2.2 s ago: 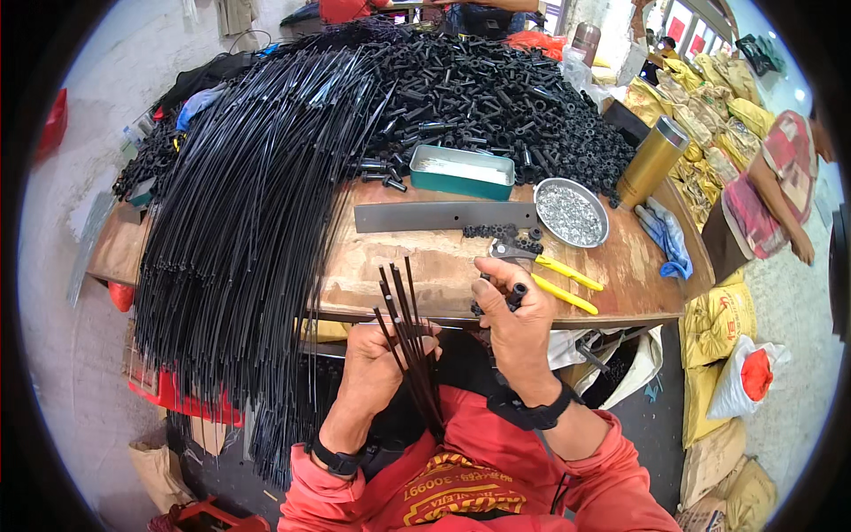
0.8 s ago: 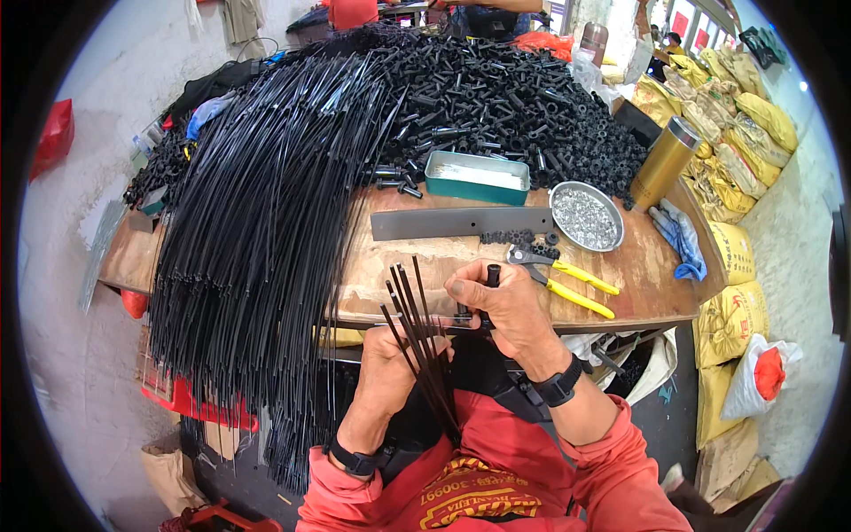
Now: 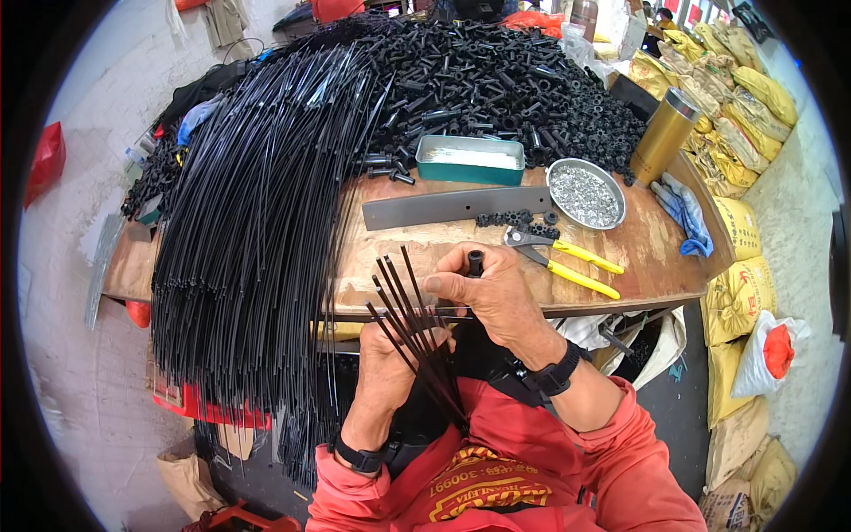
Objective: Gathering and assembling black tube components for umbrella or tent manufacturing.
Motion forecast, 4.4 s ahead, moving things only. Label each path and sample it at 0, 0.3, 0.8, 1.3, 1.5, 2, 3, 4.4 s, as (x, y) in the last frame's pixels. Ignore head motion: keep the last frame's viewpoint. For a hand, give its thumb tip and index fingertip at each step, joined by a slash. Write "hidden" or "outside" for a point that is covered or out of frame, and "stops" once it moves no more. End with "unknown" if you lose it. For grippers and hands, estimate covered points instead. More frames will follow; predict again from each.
bundle of thin black ribs: (419, 340) (420, 341) (429, 350) (432, 360) (437, 361) (440, 355) (436, 360) (428, 358)
black plastic sleeve tube: (475, 267) (475, 266) (478, 276) (504, 325) (496, 332) (498, 315) (508, 313) (449, 252)
slim black runner tube: (433, 306) (434, 309) (442, 312) (449, 315) (451, 313) (457, 310) (464, 319) (447, 307)
left hand: (445, 331)/(447, 323) (445, 330)/(445, 326) (450, 338)/(447, 335) (452, 344)/(447, 328) (452, 342)/(446, 334) (462, 341)/(455, 334) (454, 343)/(453, 330) (450, 332)/(462, 308)
right hand: (427, 281)/(442, 286) (424, 283)/(439, 282) (429, 305)/(446, 297) (456, 342)/(461, 303) (454, 345)/(464, 318) (460, 326)/(467, 312) (469, 338)/(459, 324) (448, 237)/(433, 241)

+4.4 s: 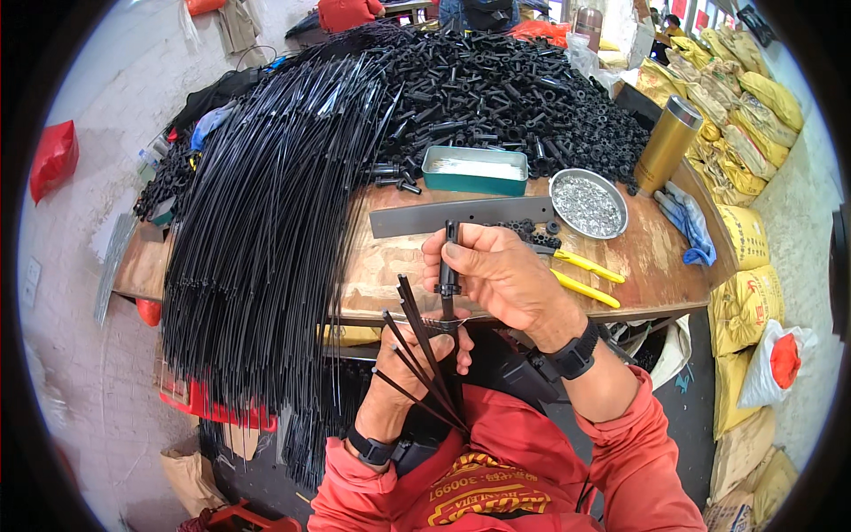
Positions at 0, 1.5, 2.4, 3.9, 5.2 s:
bundle of thin black ribs: (428, 362) (431, 363) (452, 371) (518, 392) (520, 376)
black plastic sleeve tube: (449, 259) (452, 286) (474, 295) (539, 320) (518, 299)
slim black runner tube: (448, 313) (453, 321) (472, 335) (518, 349) (497, 331)
left hand: (451, 337)/(463, 314) (455, 338)/(466, 315) (473, 351)/(485, 331) (514, 372)/(531, 339) (495, 348)/(488, 340)
right hand: (448, 244)/(435, 249) (462, 287)/(441, 266) (483, 337)/(472, 319) (517, 347)/(507, 307) (499, 350)/(495, 322)

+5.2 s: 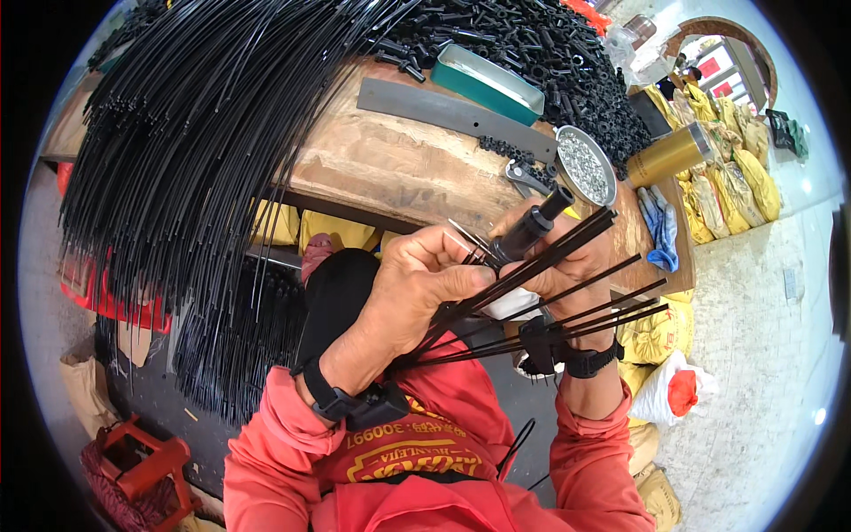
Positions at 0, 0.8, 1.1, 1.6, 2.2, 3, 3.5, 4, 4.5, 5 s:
bundle of thin black ribs: (512, 313) (531, 316) (528, 332) (539, 317) (526, 317) (530, 356) (522, 356) (401, 257) (271, 250) (285, 247)
black plastic sleeve tube: (535, 223) (553, 248) (557, 263) (560, 247) (553, 253) (576, 305) (557, 308) (444, 205) (252, 217) (289, 218)
slim black runner tube: (497, 253) (514, 275) (516, 284) (521, 274) (511, 280) (522, 326) hidden hidden hidden hidden
left hand: (485, 272)/(473, 262) (504, 293)/(485, 291) (510, 299)/(480, 289) (519, 304)/(503, 290) (500, 285)/(469, 265) (509, 337)/(492, 299) (498, 337)/(481, 309) (460, 314)/(421, 244) (257, 262)/(310, 228) (294, 255)/(349, 225)
right hand: (505, 275)/(503, 241) (506, 291)/(519, 249) (513, 304)/(515, 269) (523, 284)/(535, 246) (508, 284)/(513, 257) (534, 347)/(524, 304) (524, 355)/(508, 321) (420, 239)/(443, 223) (341, 299)/(342, 269) (338, 285)/(346, 281)

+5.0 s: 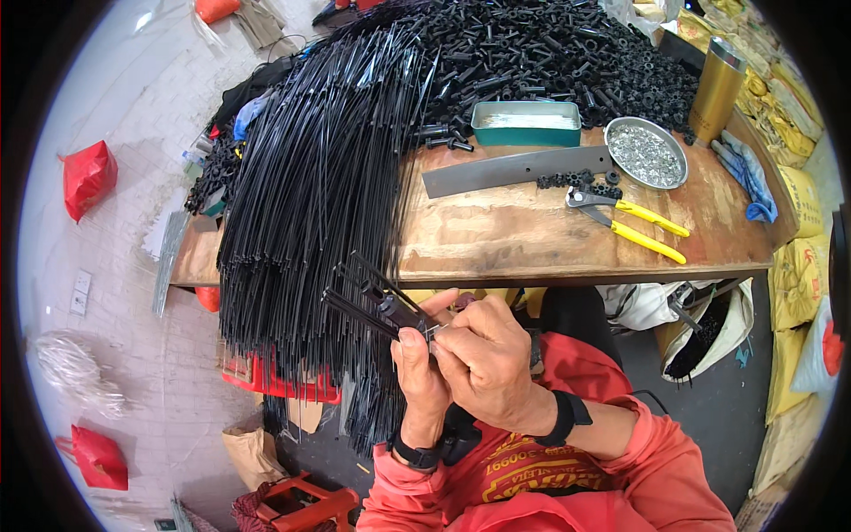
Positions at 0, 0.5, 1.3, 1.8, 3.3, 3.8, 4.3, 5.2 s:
bundle of thin black ribs: (399, 326) (430, 327) (446, 309) (455, 298) (466, 294) (475, 297) (508, 299) (514, 297)
black plastic sleeve tube: (396, 306) (417, 304) (446, 289) (443, 273) (468, 274) (476, 282) (517, 285) (525, 278)
yellow-handled pliers: (617, 215) (617, 215) (617, 215) (614, 217) (527, 375) (549, 373) (579, 365) (574, 371)
left hand: (401, 332)/(448, 295) (436, 344)/(475, 297) (473, 328)/(496, 291) (461, 304)/(494, 292) (465, 320)/(513, 309) (478, 330)/(517, 315) (524, 323)/(533, 320) (531, 321)/(542, 321)
right hand: (442, 344)/(445, 341) (467, 334)/(468, 331) (499, 328)/(508, 326) (641, 249)/(653, 232) (575, 377)/(516, 393) (595, 361)/(561, 399) (590, 427)/(594, 371) (591, 431)/(594, 399)

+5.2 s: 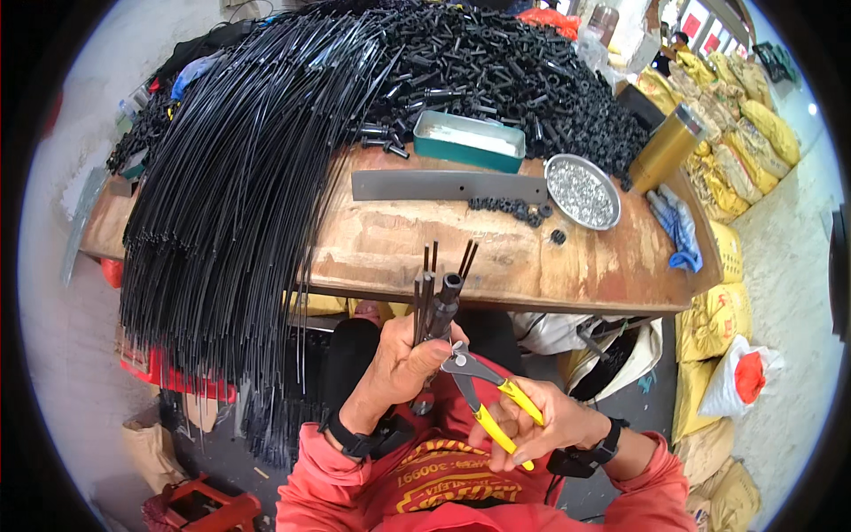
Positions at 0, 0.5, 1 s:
bundle of thin black ribs: (432, 319) (422, 308) (399, 303)
black plastic sleeve tube: (445, 301) (431, 293) (404, 288)
yellow-handled pliers: (491, 396) (497, 366) (483, 378)
left hand: (451, 346)/(458, 345) (443, 334)/(454, 329) (409, 333)/(430, 325)
right hand: (509, 454)/(509, 424) (495, 409)/(530, 348) (503, 425)/(508, 408)

